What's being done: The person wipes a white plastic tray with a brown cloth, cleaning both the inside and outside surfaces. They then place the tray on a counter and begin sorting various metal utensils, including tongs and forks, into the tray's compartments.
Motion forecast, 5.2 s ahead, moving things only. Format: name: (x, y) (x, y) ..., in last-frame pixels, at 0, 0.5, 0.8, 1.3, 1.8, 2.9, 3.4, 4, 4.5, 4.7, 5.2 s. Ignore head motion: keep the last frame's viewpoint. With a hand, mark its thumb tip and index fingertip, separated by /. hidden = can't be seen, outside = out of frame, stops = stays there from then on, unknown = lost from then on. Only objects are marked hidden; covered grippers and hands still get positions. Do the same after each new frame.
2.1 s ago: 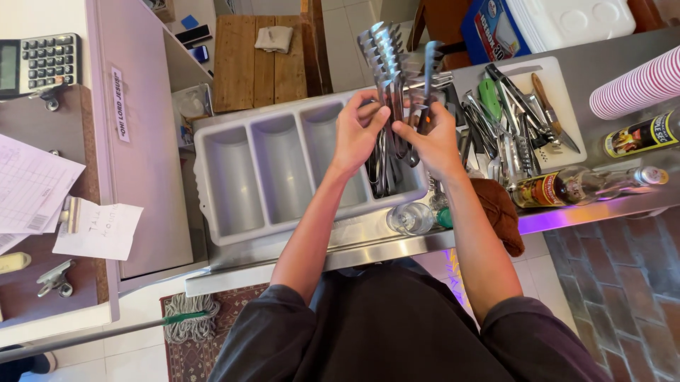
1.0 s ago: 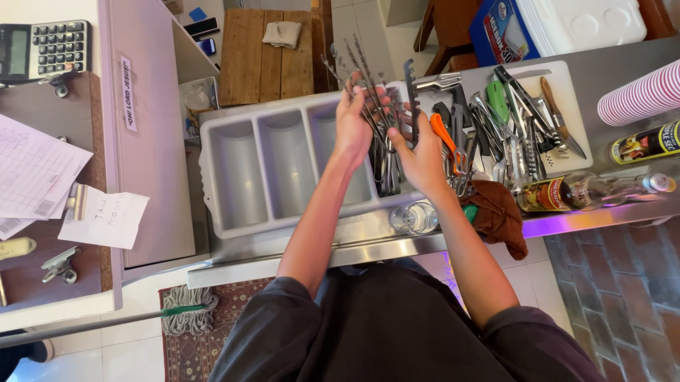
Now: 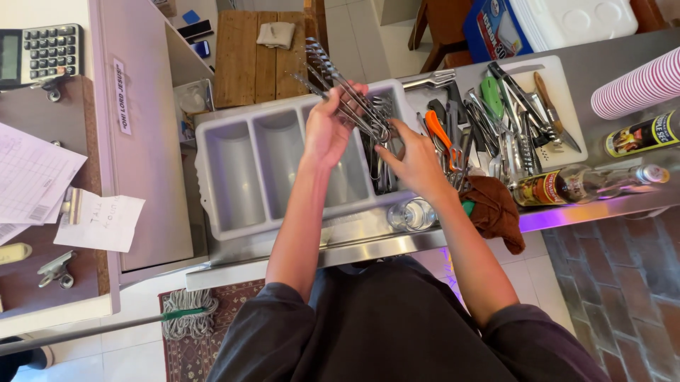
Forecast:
bunch of serrated metal tongs: (345, 98) (350, 98) (345, 94) (368, 111) (381, 104) (433, 109) (488, 77) (479, 66) (474, 63) (490, 66) (467, 67)
single serrated metal tongs: hidden hidden hidden hidden hidden (368, 118) (382, 123) (413, 121) (429, 96) (446, 88) (443, 78)
left hand: (334, 89)/(351, 82) (349, 97)/(362, 97) (306, 61)/(310, 48) (351, 74)/(356, 67) (365, 62)/(370, 56) (362, 136)/(352, 135) (375, 151)/(371, 128) (391, 140)/(401, 132) (413, 123)/(424, 114) (425, 117)/(433, 107) (423, 102)/(440, 93)
right hand: (378, 149)/(390, 124) (375, 146)/(391, 141) (378, 146)/(394, 143) (373, 150)/(388, 143) (379, 138)/(399, 131) (423, 135)/(431, 141) (472, 65)/(469, 84) (452, 71)/(444, 66) (463, 86)/(439, 66) (479, 93)/(456, 77) (473, 99)/(499, 58)

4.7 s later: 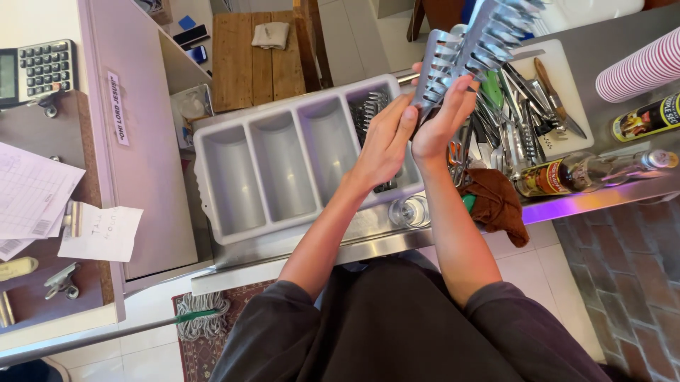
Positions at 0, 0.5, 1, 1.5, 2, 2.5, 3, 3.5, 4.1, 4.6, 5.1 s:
bunch of serrated metal tongs: (478, 51) (454, 54) (432, 82) (427, 96) (417, 117) (412, 103) (407, 104) (363, 113) (389, 129) (389, 127) (401, 116)
left hand: (413, 107)/(423, 97) (410, 92)/(428, 82) (412, 135)/(425, 126) (413, 134)/(421, 142) (400, 149)/(402, 166) (412, 127)/(394, 145) (413, 117)/(401, 142) (367, 110)/(374, 122) (386, 123)/(390, 152) (388, 133)/(386, 148) (381, 155)/(376, 145)
right hand: (468, 80)/(445, 64) (461, 86)/(487, 42) (457, 35)/(458, 7) (484, 28)/(450, 14) (468, 33)/(424, 38) (468, 24)/(435, 26) (464, 24)/(420, 25) (365, 133)/(378, 117) (385, 152)/(400, 137) (388, 155)/(400, 159) (400, 146)/(408, 144)

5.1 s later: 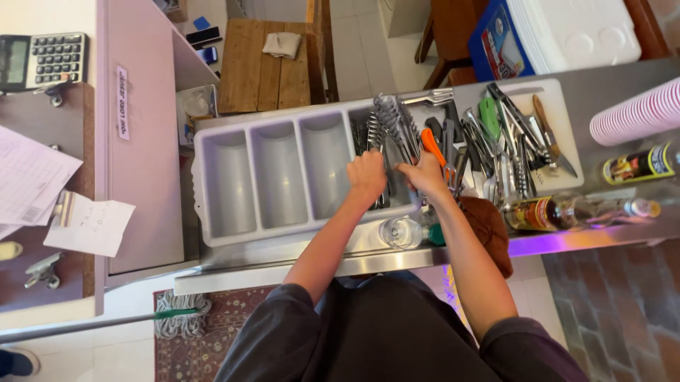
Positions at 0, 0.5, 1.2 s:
bunch of serrated metal tongs: (399, 136) (401, 138) (377, 149)
left hand: (378, 172)/(373, 161) (382, 166)/(376, 163) (375, 152)/(363, 149)
right hand: (396, 165)/(404, 164) (392, 163)/(406, 171) (367, 175)/(384, 176)

